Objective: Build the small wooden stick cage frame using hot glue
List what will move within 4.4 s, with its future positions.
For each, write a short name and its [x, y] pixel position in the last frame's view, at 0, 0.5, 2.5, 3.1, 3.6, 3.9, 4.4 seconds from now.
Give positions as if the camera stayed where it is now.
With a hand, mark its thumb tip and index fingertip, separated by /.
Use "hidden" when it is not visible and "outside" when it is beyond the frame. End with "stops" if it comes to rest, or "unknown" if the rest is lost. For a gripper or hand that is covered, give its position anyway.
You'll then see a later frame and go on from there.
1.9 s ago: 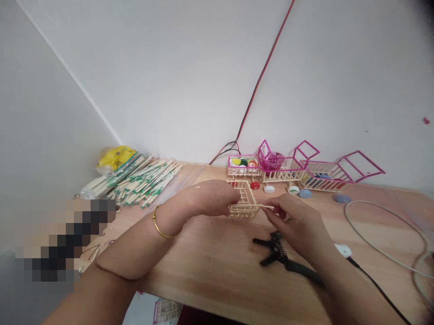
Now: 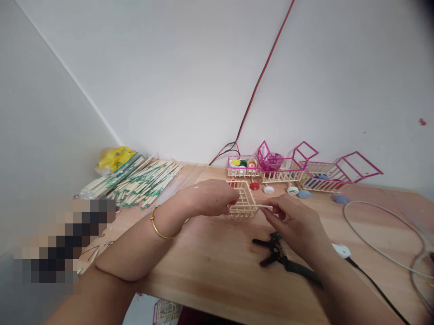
left hand: [226, 208]/[229, 210] [226, 209]/[228, 207] [233, 217]/[259, 208] [235, 218]/[262, 208] [234, 216]/[258, 208] stops
right hand: [263, 208]/[263, 206] [265, 209]/[262, 204] [267, 208]/[262, 205] [267, 208]/[263, 208] [267, 208]/[263, 207] [266, 208]/[263, 207] [266, 208]/[266, 192]

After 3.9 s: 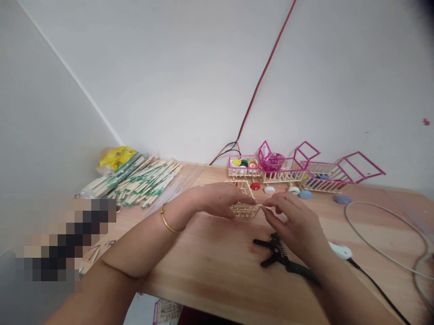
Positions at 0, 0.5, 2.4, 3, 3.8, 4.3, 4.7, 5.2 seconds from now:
wooden stick cage frame: [242, 200] [242, 200] hidden hidden [252, 200] [254, 202] [257, 202] [260, 200]
white hot glue gun: [339, 250] [339, 250] [339, 250] [339, 250] [339, 250] [315, 232] [311, 221] [319, 215]
right hand: [267, 208]/[264, 207] [267, 209]/[267, 193] [267, 206]/[262, 205] [267, 207]/[265, 209] [368, 203]/[354, 191] [328, 242]/[319, 225] [319, 235]/[312, 223] [304, 223]/[296, 224]

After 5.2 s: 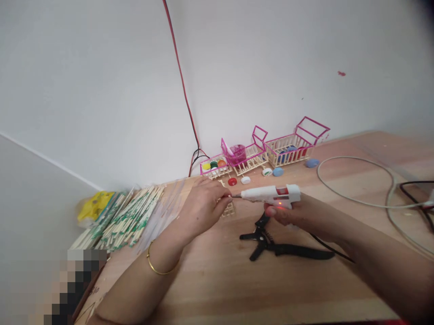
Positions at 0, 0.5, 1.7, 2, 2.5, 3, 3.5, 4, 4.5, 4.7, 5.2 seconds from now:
white hot glue gun: [274, 195] [272, 195] [270, 196] [270, 195] [271, 199] [270, 227] [267, 230] [266, 230] [269, 227] [270, 223] [271, 223]
right hand: [262, 208]/[263, 210] [263, 207]/[258, 207] [259, 208]/[252, 203] [260, 209]/[251, 203] [259, 212]/[254, 208] [264, 227]/[270, 230] [266, 222]/[270, 229] [267, 221]/[270, 230] [268, 220]/[272, 227] [263, 222]/[268, 225] [261, 223]/[269, 226]

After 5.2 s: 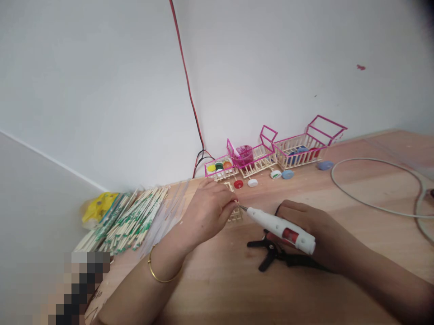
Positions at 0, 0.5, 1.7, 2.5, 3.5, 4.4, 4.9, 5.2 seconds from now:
wooden stick cage frame: [229, 204] [230, 203] [230, 203] [226, 206] [215, 212] [218, 208] stops
white hot glue gun: [283, 231] [284, 231] [285, 218] [297, 224] [267, 242] stops
left hand: [238, 202]/[238, 206] [238, 202]/[238, 206] [238, 202]/[239, 206] [237, 204]/[238, 208] [217, 189]/[217, 198] [207, 223]/[208, 214] [208, 219]/[210, 217] [209, 218]/[210, 218]
right hand: [272, 231]/[280, 233] [272, 231]/[280, 233] [270, 226]/[286, 230] [313, 222]/[299, 206] [243, 209]/[236, 201] [244, 211]/[235, 202] [242, 210]/[237, 207] [242, 209]/[237, 209]

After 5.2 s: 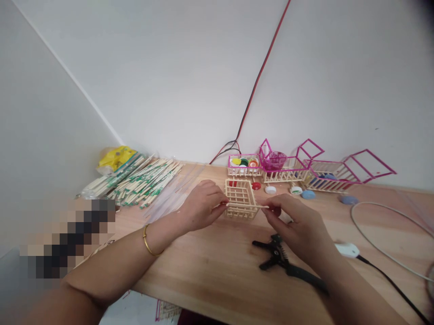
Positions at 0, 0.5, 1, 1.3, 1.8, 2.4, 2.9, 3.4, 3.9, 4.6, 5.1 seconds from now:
short wooden stick: [263, 207] [263, 208] [263, 207] [262, 207] [262, 207] [258, 208] [256, 214] [259, 214] stops
left hand: [229, 205]/[229, 205] [230, 206]/[229, 205] [231, 208]/[229, 204] [231, 207]/[230, 204] [230, 205]/[229, 204] [224, 215]/[228, 190] [225, 215]/[236, 192] [217, 208]/[226, 195] [220, 199]/[209, 204] [226, 204]/[227, 202] [226, 205]/[227, 203]
right hand: [267, 209]/[262, 207] [267, 209]/[263, 208] [266, 210]/[261, 205] [265, 210]/[260, 204] [262, 214]/[262, 200] [256, 219]/[253, 201] [255, 221]/[251, 204] [262, 222]/[256, 205] [262, 223]/[257, 205] [258, 227]/[256, 206] [260, 225]/[254, 207]

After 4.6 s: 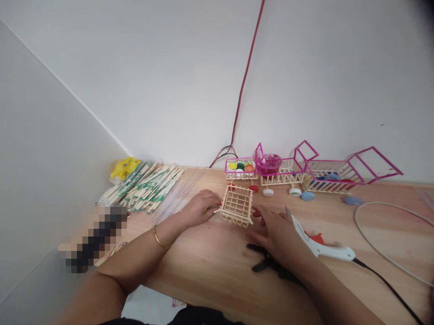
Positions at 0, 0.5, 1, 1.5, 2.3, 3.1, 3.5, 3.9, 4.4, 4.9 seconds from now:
long wooden stick: hidden hidden hidden hidden [193, 214] [198, 203] [249, 235] [238, 222] [236, 213] [237, 212]
left hand: [221, 209]/[223, 207] [221, 210]/[223, 209] [222, 210]/[226, 208] [220, 209]/[227, 204] [190, 176]/[191, 175] [199, 205]/[199, 208] [234, 235]/[241, 234] [216, 222]/[224, 216] [215, 214]/[219, 210] [214, 213]/[221, 210]
right hand: [252, 231]/[251, 211] [254, 229]/[248, 211] [257, 228]/[248, 211] [256, 226]/[249, 212] [260, 226]/[254, 207] [270, 212]/[269, 200] [265, 239]/[263, 237] [264, 228]/[262, 229] [262, 221]/[261, 222] [261, 219]/[262, 221]

